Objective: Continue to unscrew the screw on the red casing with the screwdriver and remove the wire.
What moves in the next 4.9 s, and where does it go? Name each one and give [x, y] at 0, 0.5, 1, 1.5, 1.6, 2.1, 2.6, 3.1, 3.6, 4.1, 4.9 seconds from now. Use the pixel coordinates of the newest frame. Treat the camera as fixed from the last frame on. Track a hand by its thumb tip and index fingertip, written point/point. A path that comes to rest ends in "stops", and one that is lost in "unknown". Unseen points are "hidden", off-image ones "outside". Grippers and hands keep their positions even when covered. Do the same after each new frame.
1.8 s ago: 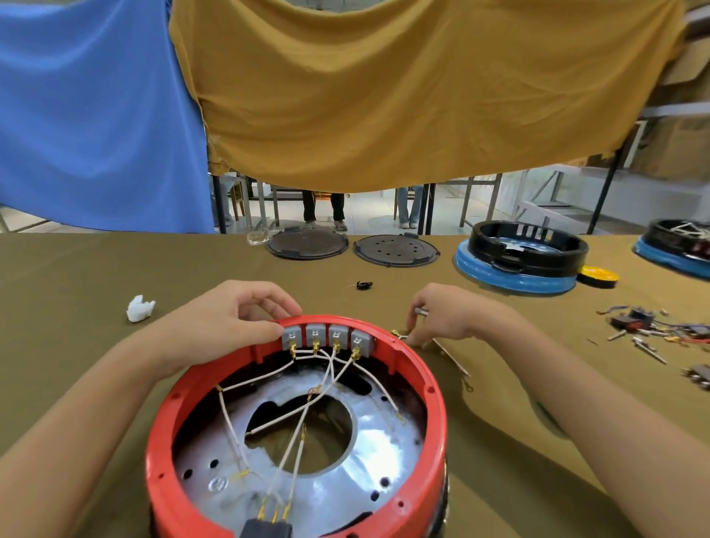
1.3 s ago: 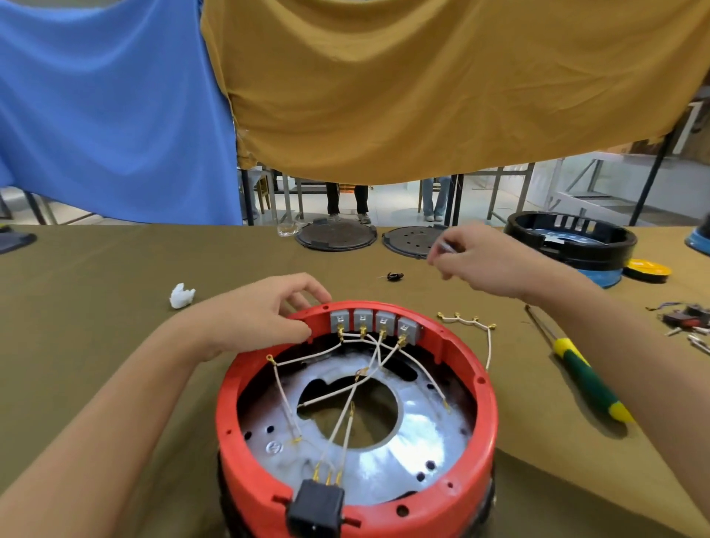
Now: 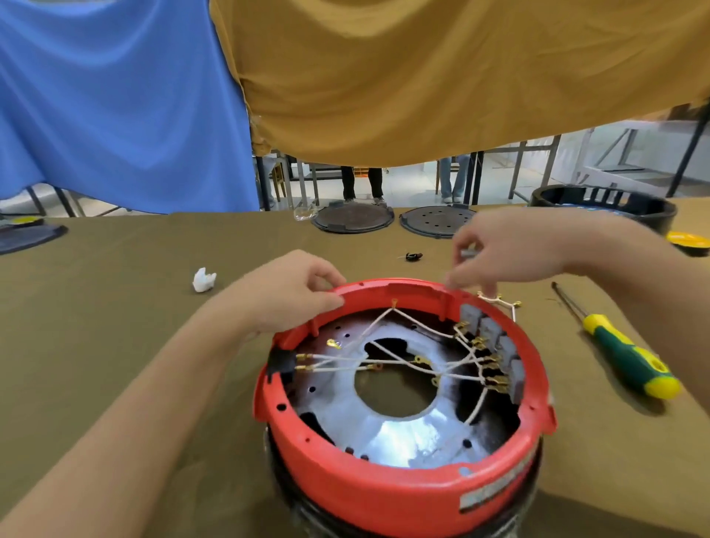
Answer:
round red casing with switches: [402, 399] [447, 408] [425, 407] [359, 402] [358, 400] [364, 402] stops
small gray screwdriver: [468, 253] [448, 267] [431, 269] [437, 270] [438, 271] [404, 248] [389, 258] [387, 261] [392, 264] stops
short white wire with ring terminal: [338, 369] [338, 369] [338, 369] [338, 369] [338, 369] [338, 369] [362, 327] stops
left hand: [344, 294]/[352, 293] [353, 304]/[368, 305] [331, 329]/[356, 312] [335, 301]/[332, 288] [313, 309]/[330, 300] [366, 297]/[359, 308] [372, 303]/[370, 313] [370, 308]/[367, 316] [366, 309]/[366, 318] stops
right hand: [438, 284]/[458, 285] [427, 292]/[436, 293] [402, 278]/[398, 279] [413, 301]/[447, 321] [404, 286]/[424, 298] [410, 194]/[400, 237] [380, 234]/[383, 257] [375, 243]/[381, 264] [389, 234]/[387, 261] [386, 239]/[385, 263] [394, 235]/[391, 261]

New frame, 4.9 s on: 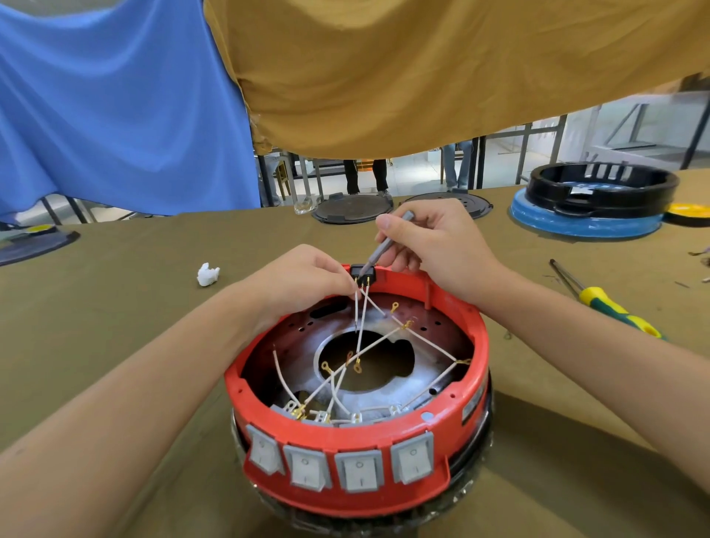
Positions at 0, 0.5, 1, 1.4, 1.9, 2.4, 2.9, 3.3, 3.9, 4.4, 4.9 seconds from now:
small gray screwdriver: [385, 244] [383, 243] [384, 248] [390, 247] [390, 248] [389, 247] [384, 250] [391, 232] [378, 210] [408, 200] [469, 225]
short white wire with ring terminal: [356, 307] [360, 307] [360, 306] [361, 306] [359, 307] [362, 306] [359, 312] [358, 289] [329, 262] [372, 234] [471, 267]
left hand: [358, 289]/[362, 298] [358, 289]/[362, 296] [359, 288]/[364, 297] [358, 286]/[364, 295] [358, 288]/[364, 297] [358, 289]/[359, 298] [358, 292]/[359, 300] [358, 284]/[357, 292] [348, 251]/[352, 264] [348, 273]/[357, 267] [354, 280]/[364, 270]
right hand: [383, 217]/[382, 243] [387, 218]/[383, 242] [383, 225]/[382, 247] [394, 220]/[388, 246] [394, 222]/[388, 245] [393, 222]/[388, 245] [390, 218]/[382, 245] [402, 194]/[385, 226] [350, 243]/[362, 225] [394, 219]/[399, 200] [466, 255]/[460, 237]

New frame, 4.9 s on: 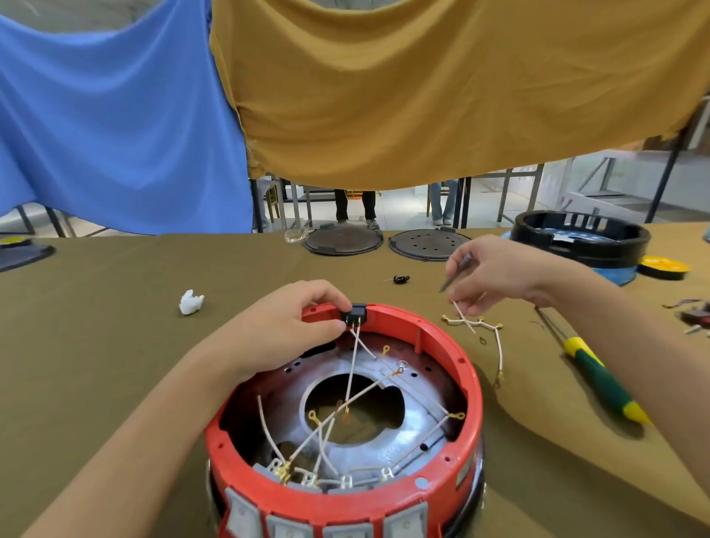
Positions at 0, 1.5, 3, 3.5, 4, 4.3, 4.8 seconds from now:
round red casing with switches: [345, 422] [314, 447] stops
small gray screwdriver: [459, 270] [386, 292] [406, 318] [411, 320] [415, 312] [412, 321] [412, 325]
longer white wire with ring terminal: [352, 369] [352, 369] hidden hidden [320, 395] stops
left hand: [346, 320]/[356, 311] [264, 336]/[319, 329] [371, 334]/[370, 348] stops
right hand: [456, 298]/[451, 280] [381, 265]/[383, 293] [394, 311]/[388, 319] [392, 319]/[388, 321] [415, 298]/[406, 310] [396, 321]/[390, 317] [397, 325]/[392, 322]

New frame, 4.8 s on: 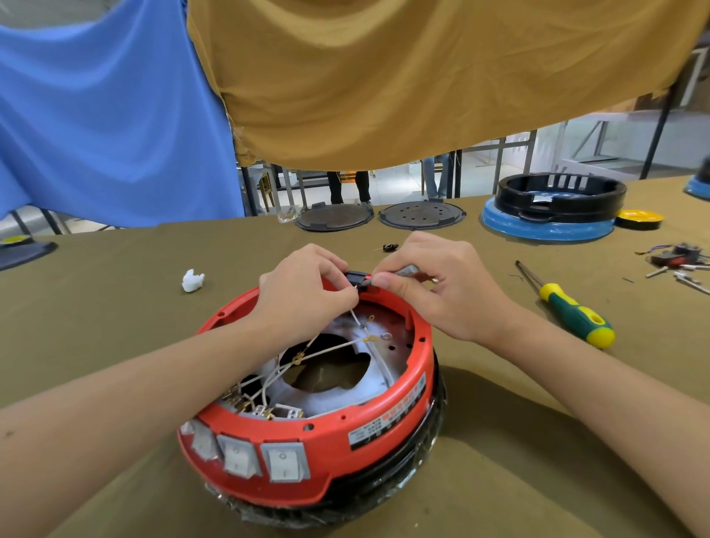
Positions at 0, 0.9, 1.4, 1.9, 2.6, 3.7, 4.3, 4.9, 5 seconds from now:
small gray screwdriver: [393, 275] [390, 271] [394, 267] [388, 273] [392, 267] [392, 263] [392, 265] [397, 250] [398, 240]
longer white wire with ring terminal: [312, 342] [311, 340] [311, 341] [315, 335] [316, 334] [323, 326] [322, 327] [308, 302] [307, 289]
left hand: [357, 287]/[357, 298] [356, 289]/[357, 298] [355, 289]/[354, 302] [352, 290]/[354, 301] [352, 290]/[354, 305] [353, 292]/[366, 298] [354, 292]/[365, 297] [343, 264]/[342, 274] [333, 244]/[331, 254]
right hand: [378, 276]/[375, 275] [383, 269]/[377, 270] [399, 249]/[387, 263] [383, 271]/[376, 270] [390, 258]/[383, 264] [395, 247]/[386, 259] [396, 248]/[384, 262] [404, 225]/[386, 246] [406, 221]/[387, 237]

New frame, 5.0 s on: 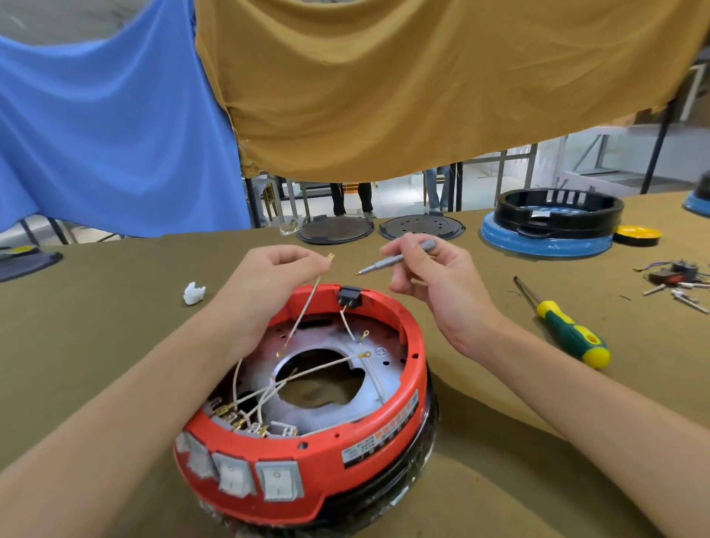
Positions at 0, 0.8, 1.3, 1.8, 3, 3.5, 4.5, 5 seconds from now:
round red casing with switches: [306, 394] [306, 394] [305, 393] [327, 391] [371, 394] [358, 412] [342, 410] [342, 410]
small gray screwdriver: [395, 258] [416, 240] [468, 258] [398, 258] [411, 259] [411, 273] [395, 282] [392, 284]
longer white wire with ring terminal: [305, 306] [394, 253] [451, 317] hidden hidden hidden hidden hidden
left hand: [331, 261]/[329, 272] [309, 261]/[313, 262] [264, 311]/[288, 302] [284, 302]/[293, 293] [297, 271]/[294, 269] [311, 313]/[326, 298] [380, 333]/[361, 329] [374, 319]/[363, 333]
right hand: [403, 240]/[384, 255] [397, 254]/[401, 239] [451, 264]/[443, 266] [386, 269]/[379, 261] [404, 277]/[392, 262] [404, 270]/[398, 283] [381, 261]/[387, 284] [373, 270]/[383, 294]

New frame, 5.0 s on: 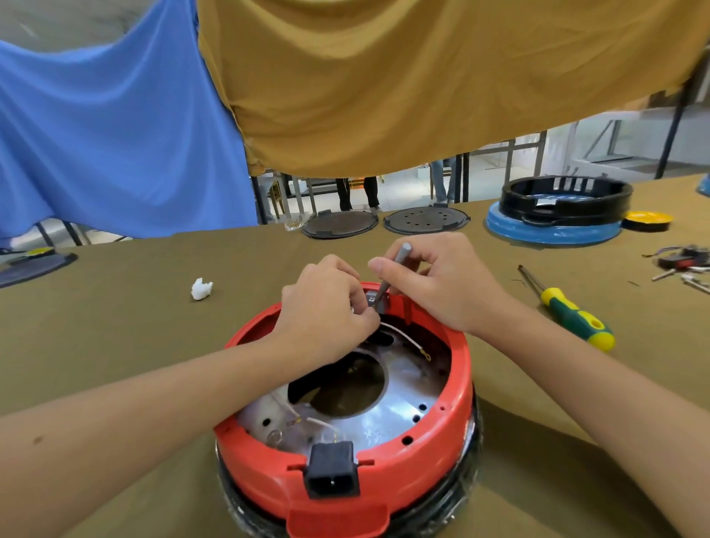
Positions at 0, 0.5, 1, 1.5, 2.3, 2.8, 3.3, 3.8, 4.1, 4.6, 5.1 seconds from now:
right hand: [373, 260]/[383, 283] [378, 246]/[387, 272] [372, 250]/[385, 275] [367, 254]/[384, 277] [376, 245]/[386, 270] [378, 245]/[387, 272] [374, 249]/[385, 274] [380, 246]/[387, 272] [369, 256]/[381, 278] [377, 248]/[387, 272] [379, 247]/[389, 273]

